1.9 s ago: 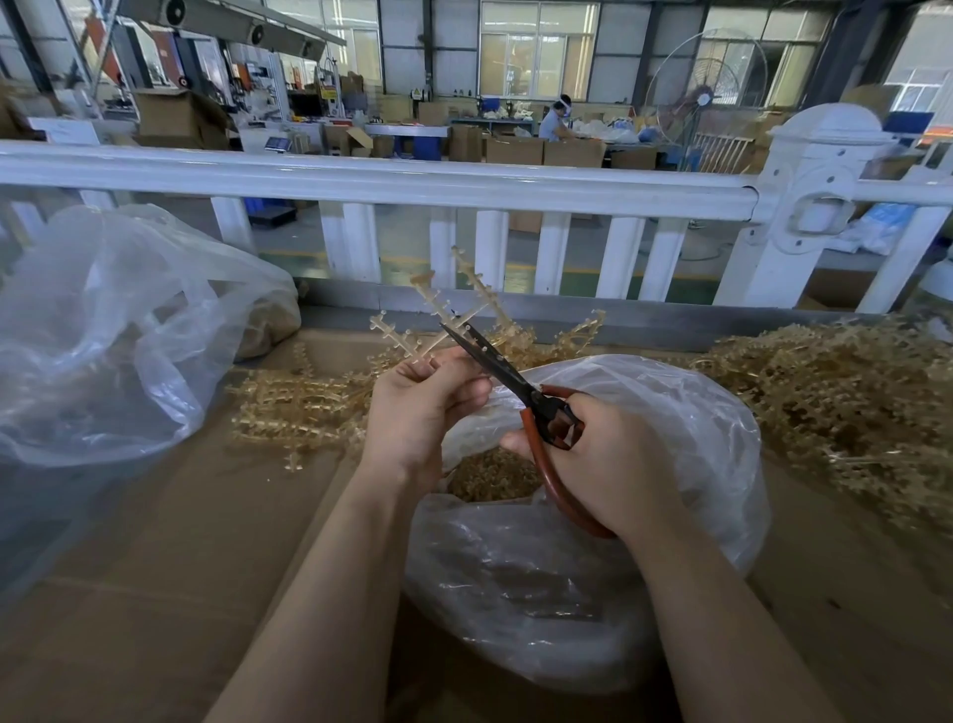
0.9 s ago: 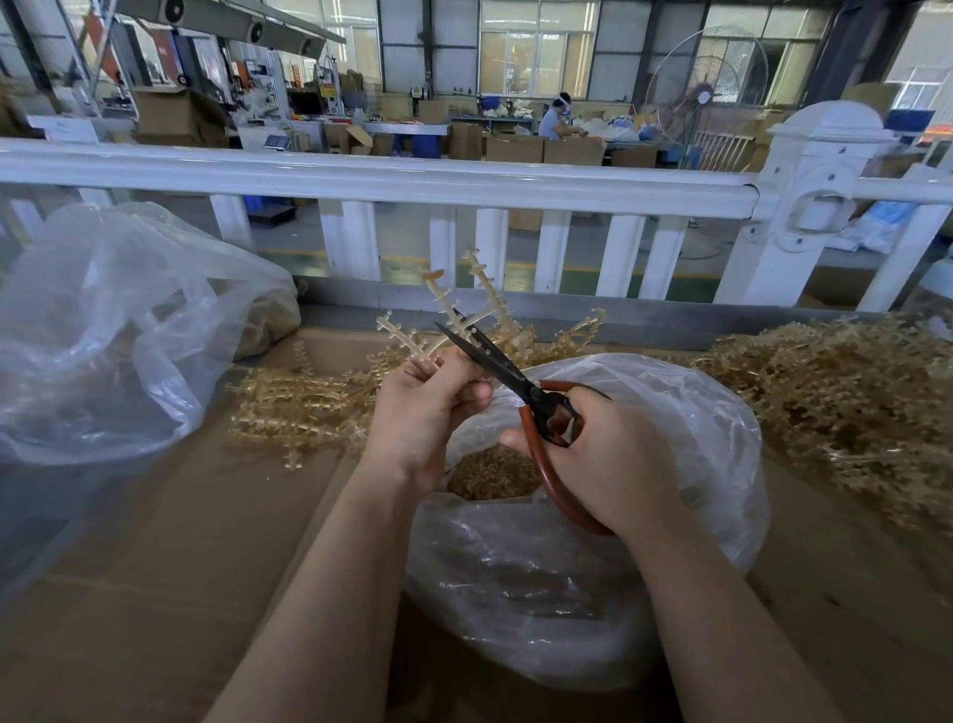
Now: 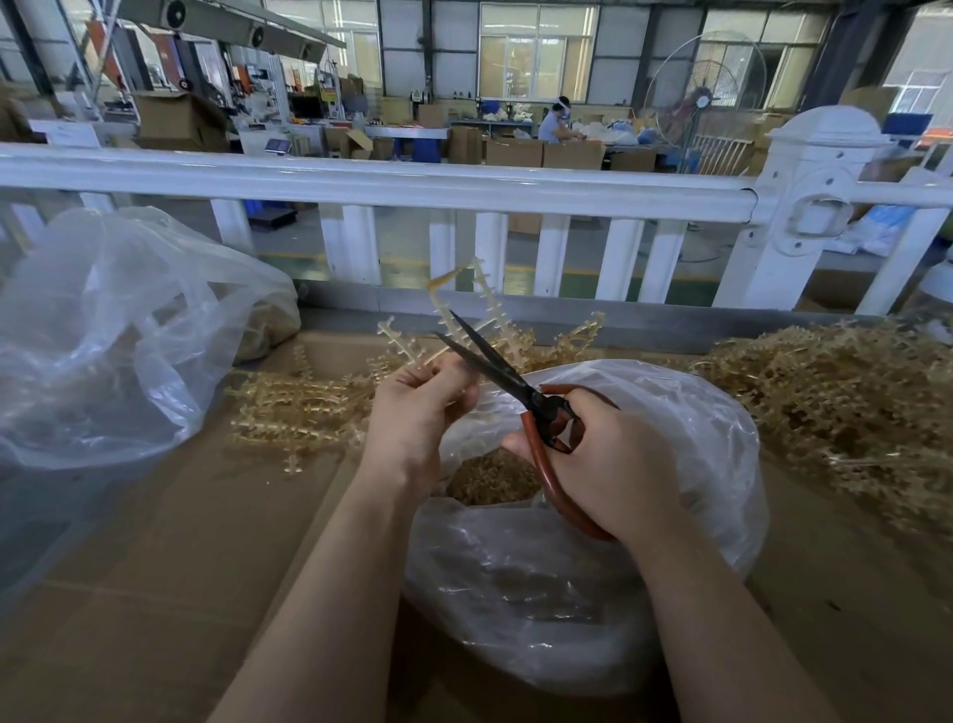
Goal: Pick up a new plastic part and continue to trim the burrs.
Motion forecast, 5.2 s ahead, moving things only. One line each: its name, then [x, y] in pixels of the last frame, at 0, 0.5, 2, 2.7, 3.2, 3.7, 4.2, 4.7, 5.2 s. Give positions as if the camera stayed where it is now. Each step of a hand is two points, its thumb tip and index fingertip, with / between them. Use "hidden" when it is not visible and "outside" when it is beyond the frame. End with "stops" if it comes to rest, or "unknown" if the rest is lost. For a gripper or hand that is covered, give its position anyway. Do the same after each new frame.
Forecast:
red-handled scissors: [535, 401] [542, 396] [541, 402] [540, 403] [540, 402] [544, 402] [544, 401] [564, 373] [563, 370]
translucent amber branched plastic part: [454, 331] [451, 335] [453, 352] [452, 354] [453, 354] [457, 348] [460, 347] [503, 372] [511, 376]
left hand: [476, 366]/[475, 368] [467, 356]/[485, 361] [471, 372]/[480, 375] [468, 372]/[475, 376] [466, 367]/[471, 369] [468, 368]/[470, 370] [471, 368]/[477, 374] [518, 397]/[521, 395] [510, 391]/[506, 380]
right hand: [504, 435]/[538, 421] [511, 431]/[542, 410] [512, 436]/[547, 419] [508, 435]/[544, 418] [508, 434]/[549, 420] [511, 432]/[547, 422] [510, 434]/[551, 429] [529, 399]/[538, 416] [535, 402]/[545, 429]

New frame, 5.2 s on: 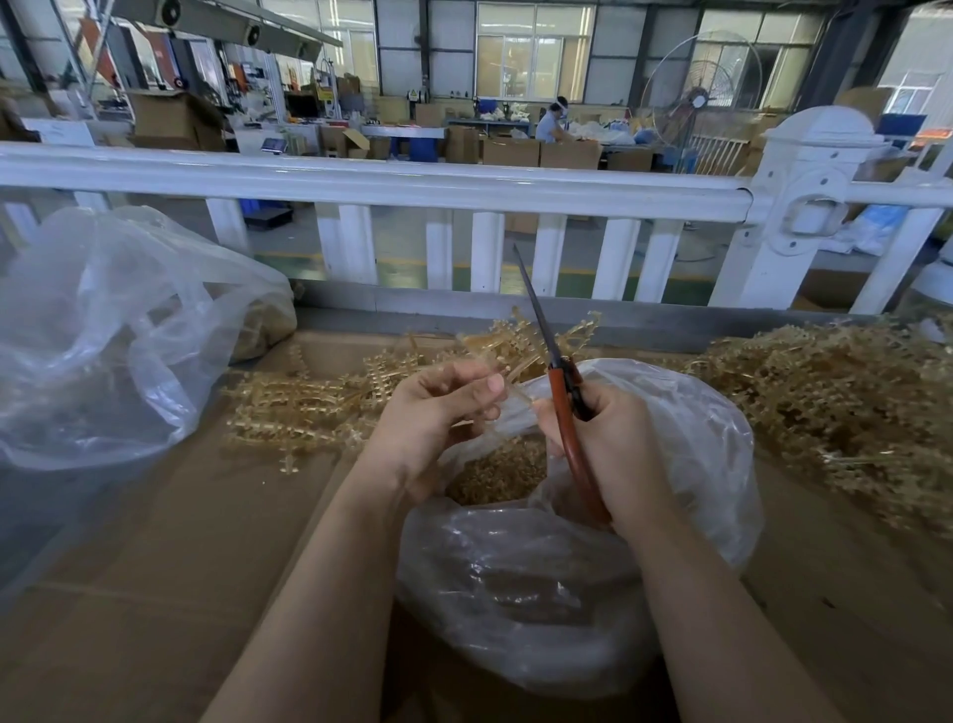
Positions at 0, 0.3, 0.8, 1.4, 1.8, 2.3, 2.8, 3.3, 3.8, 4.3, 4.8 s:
red-handled scissors: [558, 370] [554, 374] [536, 403] stops
translucent amber branched plastic part: [506, 376] [494, 374] [467, 378] [466, 385] [467, 381] [467, 382] [466, 385] stops
left hand: [505, 391]/[502, 380] [481, 375]/[483, 379] [465, 364]/[469, 372] [473, 376]/[473, 382] [476, 374]/[482, 372] [473, 372]/[478, 370] [478, 377]/[480, 379] [470, 374]/[474, 376] [483, 380]/[492, 374] stops
right hand: [531, 401]/[541, 428] [517, 398]/[535, 413] [504, 436]/[529, 406] [503, 437]/[540, 424] [506, 430]/[542, 423] [504, 431]/[537, 415] [504, 430]/[537, 421] [502, 438]/[535, 421] [503, 432]/[536, 408] stops

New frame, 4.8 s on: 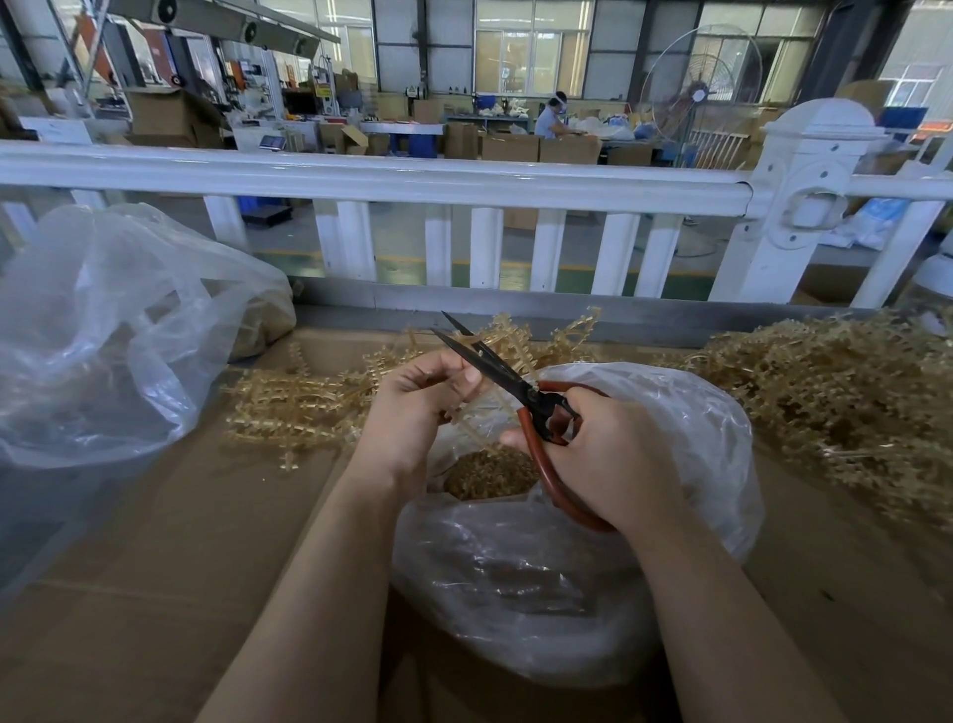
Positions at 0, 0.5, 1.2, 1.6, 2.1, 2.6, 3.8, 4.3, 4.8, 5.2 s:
red-handled scissors: [533, 400] [530, 405] [558, 369] [546, 372] [550, 374] [566, 363] [610, 345] [613, 343] [564, 360] [533, 397]
translucent amber branched plastic part: [466, 388] [463, 395] [481, 414] [511, 422] [513, 428] [487, 405] [530, 370] [531, 364] [455, 348] [456, 326]
left hand: [481, 374]/[490, 374] [469, 382]/[472, 378] [482, 393]/[479, 388] [516, 418]/[526, 409] [512, 423]/[522, 426] [478, 386]/[479, 385] [479, 347]/[507, 379] [515, 417]/[519, 411] [457, 358]/[456, 354] [457, 359]/[454, 345]
right hand: [502, 430]/[528, 404] [503, 430]/[529, 404] [532, 395]/[543, 406] [517, 401]/[528, 404] [523, 403]/[528, 408] [535, 390]/[538, 399] [561, 373]/[562, 390] [564, 368]/[565, 380] [520, 390]/[545, 396] [493, 429]/[522, 405]

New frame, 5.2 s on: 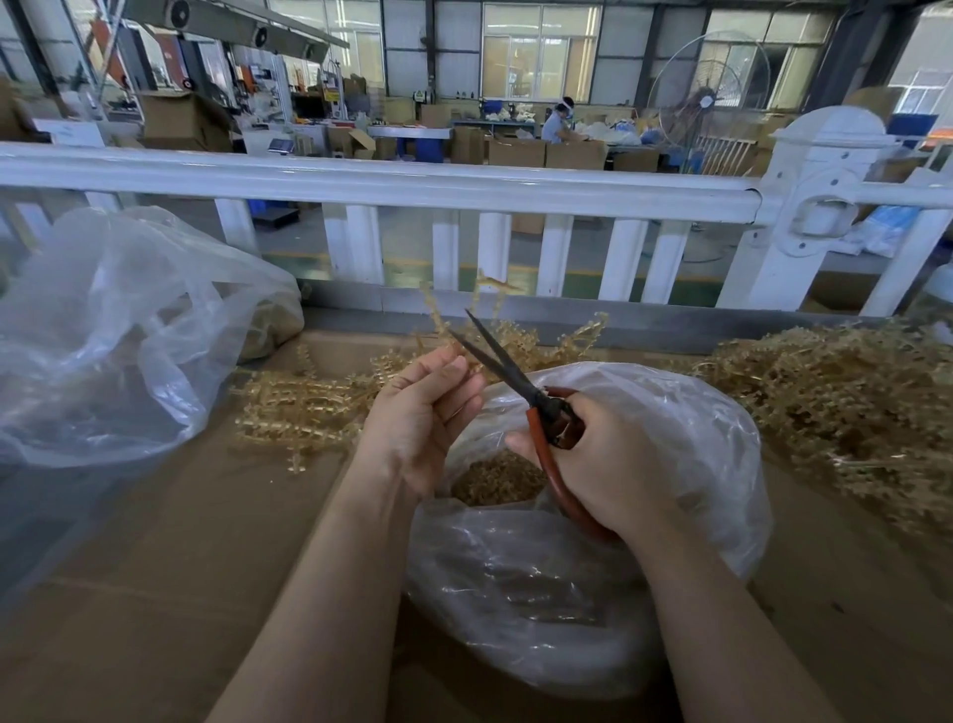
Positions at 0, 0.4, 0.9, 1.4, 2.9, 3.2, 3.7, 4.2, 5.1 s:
translucent amber branched plastic part: [466, 331] [450, 336] [444, 335] [448, 333] [466, 333] [471, 340] [482, 339] [479, 335] [471, 332]
left hand: [467, 363]/[464, 349] [473, 380]/[474, 365] [473, 390]/[474, 372] [473, 391]/[472, 387] [471, 372]/[475, 368] [468, 371]/[457, 360] [480, 377]/[460, 348] [477, 372]/[463, 354] [479, 371]/[479, 361]
right hand: [502, 434]/[531, 410] [507, 440]/[539, 411] [506, 436]/[544, 417] [513, 437]/[538, 416] [516, 431]/[539, 402] [514, 432]/[538, 402] [511, 432]/[541, 415] [515, 434]/[545, 425] [511, 436]/[544, 424]

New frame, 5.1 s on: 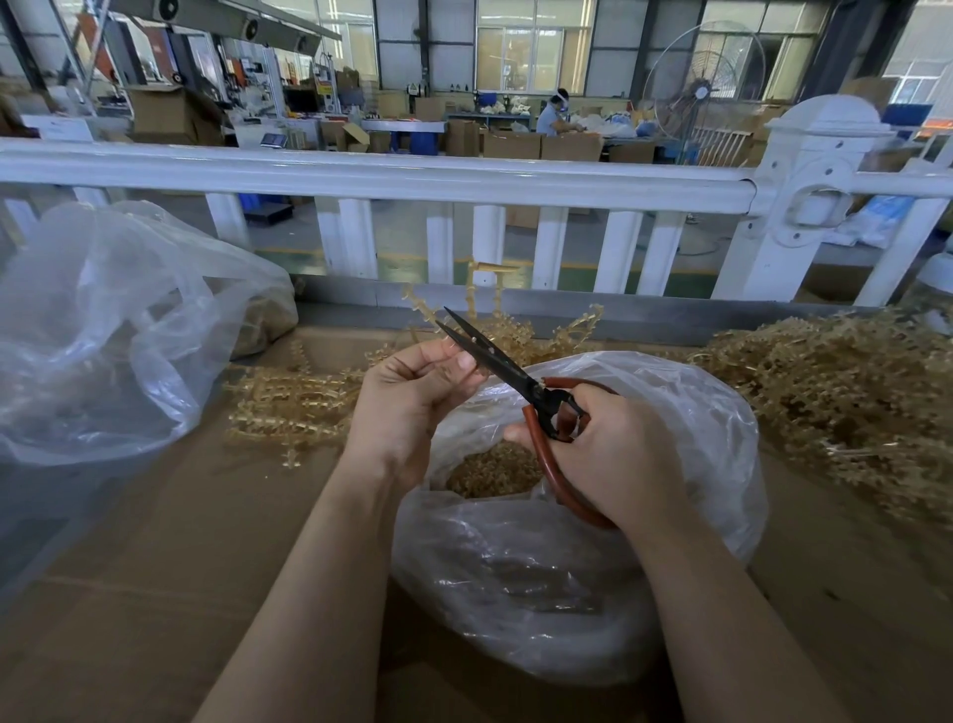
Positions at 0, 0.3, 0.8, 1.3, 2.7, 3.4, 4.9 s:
red-handled scissors: [539, 397] [537, 395] [538, 396] [544, 378] [542, 374] [538, 394] [538, 395]
translucent amber branched plastic part: [465, 325] [464, 329] [471, 328] [508, 344] [507, 350] [474, 348] [505, 356]
left hand: [472, 364]/[473, 354] [476, 372]/[477, 359] [479, 370]/[478, 356] [497, 385]/[494, 373] [490, 365]/[490, 372] [473, 360]/[481, 364] [472, 379]/[476, 376]
right hand: [505, 428]/[539, 417] [505, 425]/[542, 412] [507, 427]/[542, 422] [509, 406]/[528, 408] [506, 403]/[533, 387] [500, 426]/[544, 410] [505, 422]/[546, 414]

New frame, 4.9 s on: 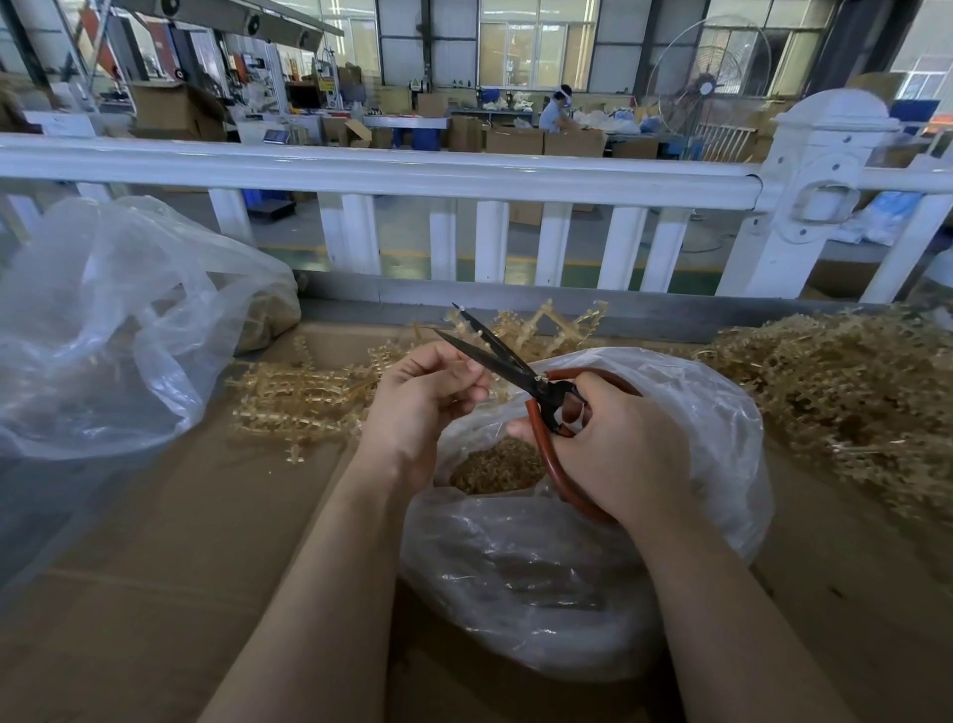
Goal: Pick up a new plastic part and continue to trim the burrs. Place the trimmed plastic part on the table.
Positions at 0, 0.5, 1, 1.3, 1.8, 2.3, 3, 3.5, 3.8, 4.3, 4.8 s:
red-handled scissors: [542, 391] [539, 390] [540, 394] [539, 393] [539, 390] [544, 385] [546, 389] [545, 389] [543, 389] [548, 385] [589, 348]
translucent amber branched plastic part: [509, 352] [514, 357] [511, 355] [510, 354] [512, 351] [522, 355] [524, 361] [523, 365] [521, 365] [492, 364] [461, 338]
left hand: [476, 375]/[480, 372] [489, 376]/[493, 369] [463, 354]/[473, 363] [468, 351]/[480, 361] [471, 347]/[479, 357] [481, 351]/[489, 358] [472, 348]/[485, 353] [470, 358]/[486, 364] [474, 358]/[486, 364] [452, 346]/[466, 347] [418, 336]/[421, 336]
right hand: [509, 418]/[550, 410] [506, 416]/[558, 422] [510, 421]/[548, 414] [511, 423]/[540, 410] [502, 422]/[527, 393] [513, 413]/[538, 391] [513, 419]/[545, 404] [521, 409]/[557, 407] [515, 414]/[548, 414] [515, 411]/[541, 406] [557, 367]/[558, 392]

